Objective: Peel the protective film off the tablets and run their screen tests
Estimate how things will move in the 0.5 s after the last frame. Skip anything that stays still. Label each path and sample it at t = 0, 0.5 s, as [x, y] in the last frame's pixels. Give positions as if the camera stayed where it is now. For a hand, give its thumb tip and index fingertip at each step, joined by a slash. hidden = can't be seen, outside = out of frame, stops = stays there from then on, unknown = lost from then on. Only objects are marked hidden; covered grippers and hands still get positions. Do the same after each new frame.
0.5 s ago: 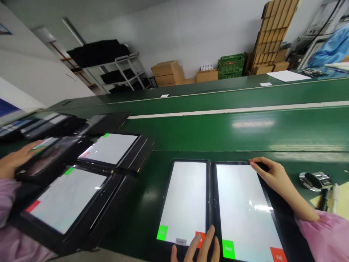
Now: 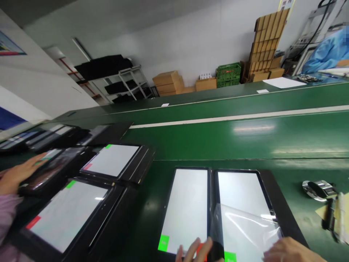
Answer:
clear protective film: [245, 233] [246, 212]
right hand: [276, 256]/[272, 261] [285, 221]/[287, 224]

